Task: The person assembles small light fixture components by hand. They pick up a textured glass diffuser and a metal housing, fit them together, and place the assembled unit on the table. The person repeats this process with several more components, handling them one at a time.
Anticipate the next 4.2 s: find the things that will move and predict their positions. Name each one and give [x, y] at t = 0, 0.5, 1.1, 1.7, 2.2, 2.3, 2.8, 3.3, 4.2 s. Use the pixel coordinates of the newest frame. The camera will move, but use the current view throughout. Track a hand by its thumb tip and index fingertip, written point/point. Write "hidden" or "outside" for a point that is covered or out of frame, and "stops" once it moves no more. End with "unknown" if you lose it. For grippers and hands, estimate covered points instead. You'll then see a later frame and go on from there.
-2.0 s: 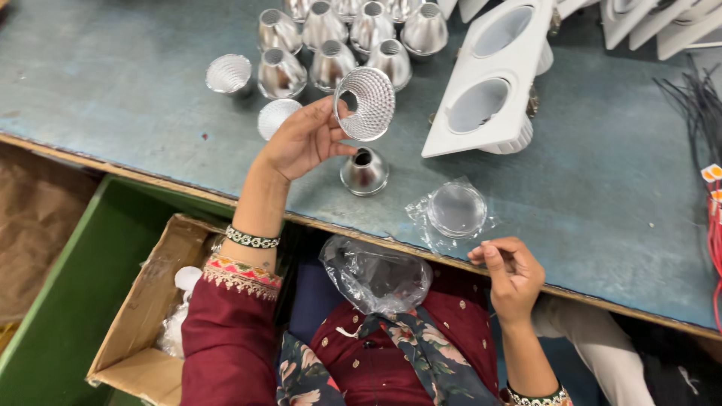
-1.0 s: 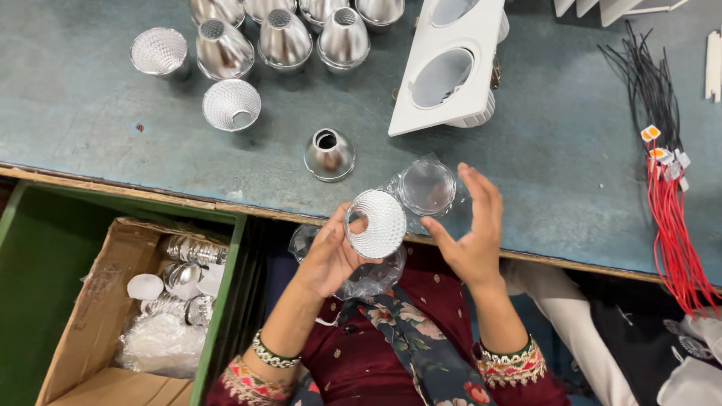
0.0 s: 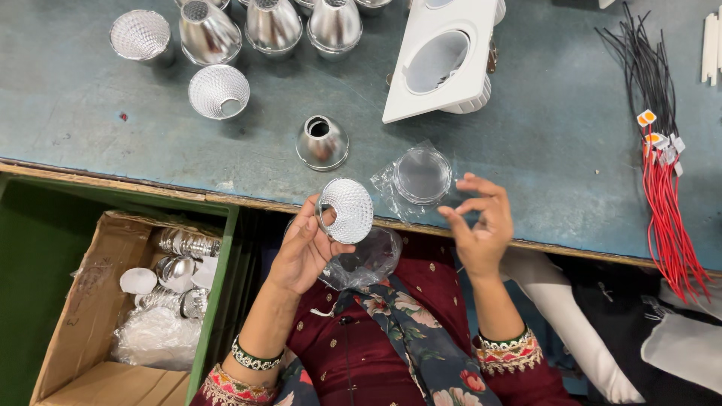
silver faceted reflector cone: [344, 211] [358, 215] [357, 222] [355, 225] [349, 226] [349, 226] [359, 230] [360, 233] [411, 232]
clear round glass disc: [422, 175] [422, 175] [424, 182] [423, 180] [421, 175] [421, 175] [421, 182] [447, 190] [488, 196]
left hand: [311, 218]/[330, 190] [326, 222]/[343, 198] [327, 227]/[344, 204] [325, 232]/[338, 204] [320, 233]/[335, 205] [319, 234]/[335, 206] [330, 236]/[344, 209] [333, 240]/[351, 210] [393, 244]/[396, 198]
right hand: [442, 210]/[459, 213] [409, 212]/[454, 155] [410, 208]/[452, 150] [402, 204]/[434, 150] [406, 209]/[447, 147] [417, 204]/[449, 152] [408, 201]/[439, 153] [435, 203]/[473, 159] [543, 206]/[489, 168]

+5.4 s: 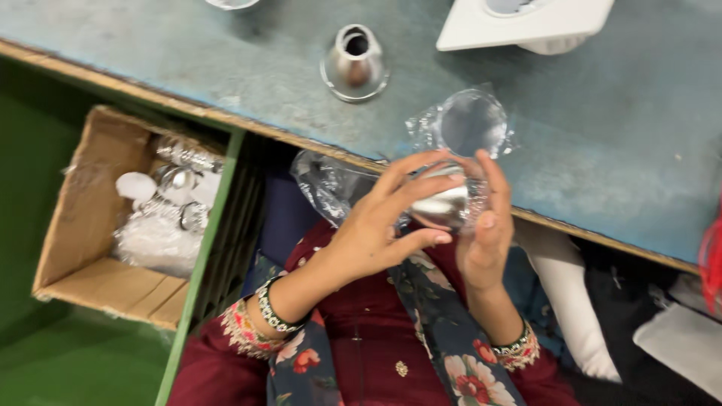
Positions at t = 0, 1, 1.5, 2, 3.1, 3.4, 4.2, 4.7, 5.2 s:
silver faceted reflector cone: [442, 196] [439, 202] [437, 202] [433, 217] [450, 217] [444, 210] [446, 217] [429, 213] [443, 226]
clear round glass disc: [468, 194] [460, 198] [456, 199] [452, 219] [450, 221] [442, 212] [438, 218] [426, 214] [443, 232]
left hand: [447, 241]/[457, 178] [443, 246]/[453, 184] [442, 245]/[452, 183] [430, 251]/[445, 194] [437, 224]/[427, 176] [440, 259]/[446, 191] [444, 263]/[449, 194] [436, 254]/[440, 196] [443, 254]/[460, 218]
right hand: [493, 216]/[484, 154] [486, 211]/[466, 165] [482, 211]/[459, 166] [442, 262]/[466, 181] [466, 226]/[465, 187] [452, 231]/[467, 186] [469, 234]/[463, 199] [455, 230]/[451, 196] [452, 236]/[470, 214]

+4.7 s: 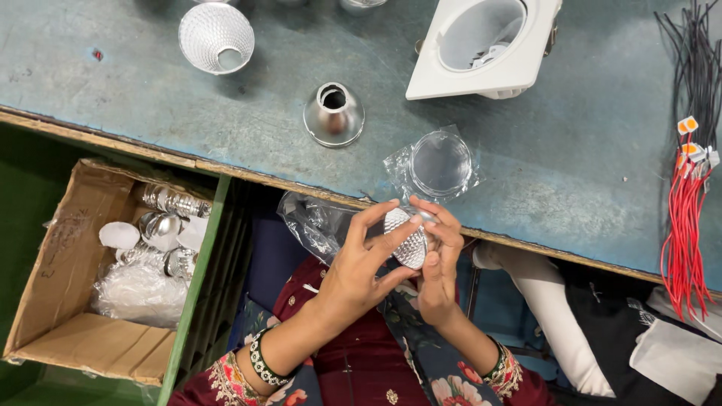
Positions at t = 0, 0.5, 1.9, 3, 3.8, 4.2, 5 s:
silver faceted reflector cone: [407, 237] [421, 249] [425, 246] [410, 269] [348, 247] [360, 255] [358, 253]
clear round glass disc: [404, 238] [421, 255] [425, 258] [405, 277] [348, 251] [359, 260] [357, 258]
left hand: [417, 276]/[416, 221] [424, 275]/[435, 241] [419, 273]/[404, 223] [389, 265]/[389, 254] [344, 248]/[351, 220] [356, 257]/[362, 229] [352, 255]/[359, 228]
right hand: [432, 253]/[427, 220] [429, 258]/[445, 236] [442, 261]/[439, 230] [426, 272]/[428, 246] [458, 268]/[465, 262] [506, 279]/[541, 261] [498, 282]/[534, 259]

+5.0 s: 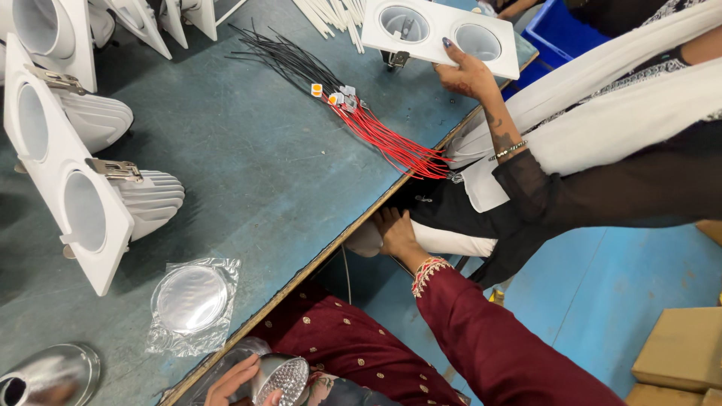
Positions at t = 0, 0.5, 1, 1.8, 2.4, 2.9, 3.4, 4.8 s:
silver faceted reflector cone: [281, 380] [284, 378] [291, 373] [222, 391] outside outside outside hidden
clear round glass disc: [285, 383] [287, 381] [295, 375] [253, 377] [243, 389] hidden hidden hidden
clear round glass disc: [191, 299] [191, 299] [191, 299] [191, 299] [191, 299] [191, 299] [191, 299] [190, 326]
left hand: [278, 389]/[260, 366] [283, 384]/[264, 361] [277, 371]/[279, 344] [249, 390]/[219, 372] outside/[188, 391] outside outside unknown
right hand: [382, 249]/[375, 211] [384, 250]/[377, 211] [361, 263]/[361, 227] [250, 373]/[225, 349] [248, 371]/[225, 349] [236, 358]/[208, 331] [265, 302]/[257, 297] [198, 374]/[180, 293]

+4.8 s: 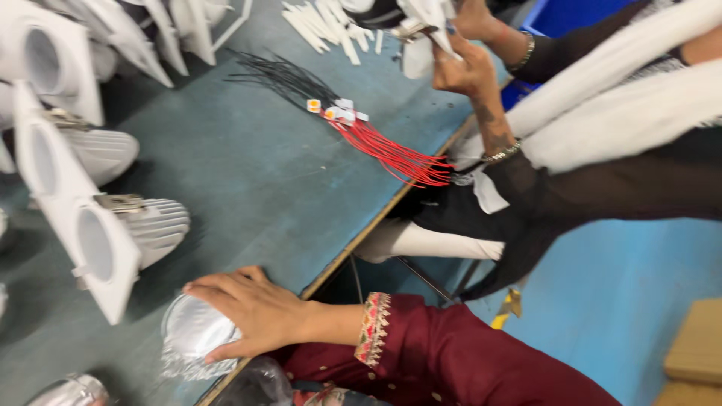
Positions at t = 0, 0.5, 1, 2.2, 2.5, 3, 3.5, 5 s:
silver faceted reflector cone: hidden hidden hidden [165, 381] [175, 384] [182, 382] [219, 370] [236, 362]
clear round glass disc: [201, 325] [204, 324] [198, 322] [208, 313] [207, 319] [222, 346] [232, 351] [221, 393]
right hand: [209, 369]/[190, 292] [214, 369]/[194, 293] [210, 362]/[194, 282] [211, 349]/[190, 283] [214, 361]/[186, 294] [233, 393]/[184, 328] [256, 404]/[194, 325] [238, 405]/[210, 367]

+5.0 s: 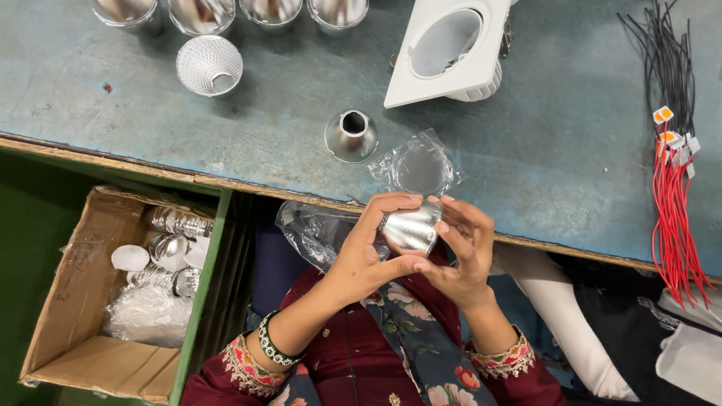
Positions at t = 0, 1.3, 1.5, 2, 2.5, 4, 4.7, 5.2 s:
silver faceted reflector cone: [411, 228] [413, 230] [414, 231] [411, 231] [419, 227] [217, 76] [306, 66] [353, 61]
left hand: [424, 266]/[415, 203] [411, 245]/[405, 200] [413, 250]/[403, 204] [406, 241]/[408, 200] [419, 252]/[406, 200] [240, 92]/[166, 46] unknown
right hand: [409, 261]/[440, 224] [429, 239]/[437, 214] [431, 239]/[437, 221] [421, 235]/[434, 225] [415, 242]/[428, 212] [508, 217]/[541, 202] [508, 232]/[530, 215] [507, 238]/[526, 223]

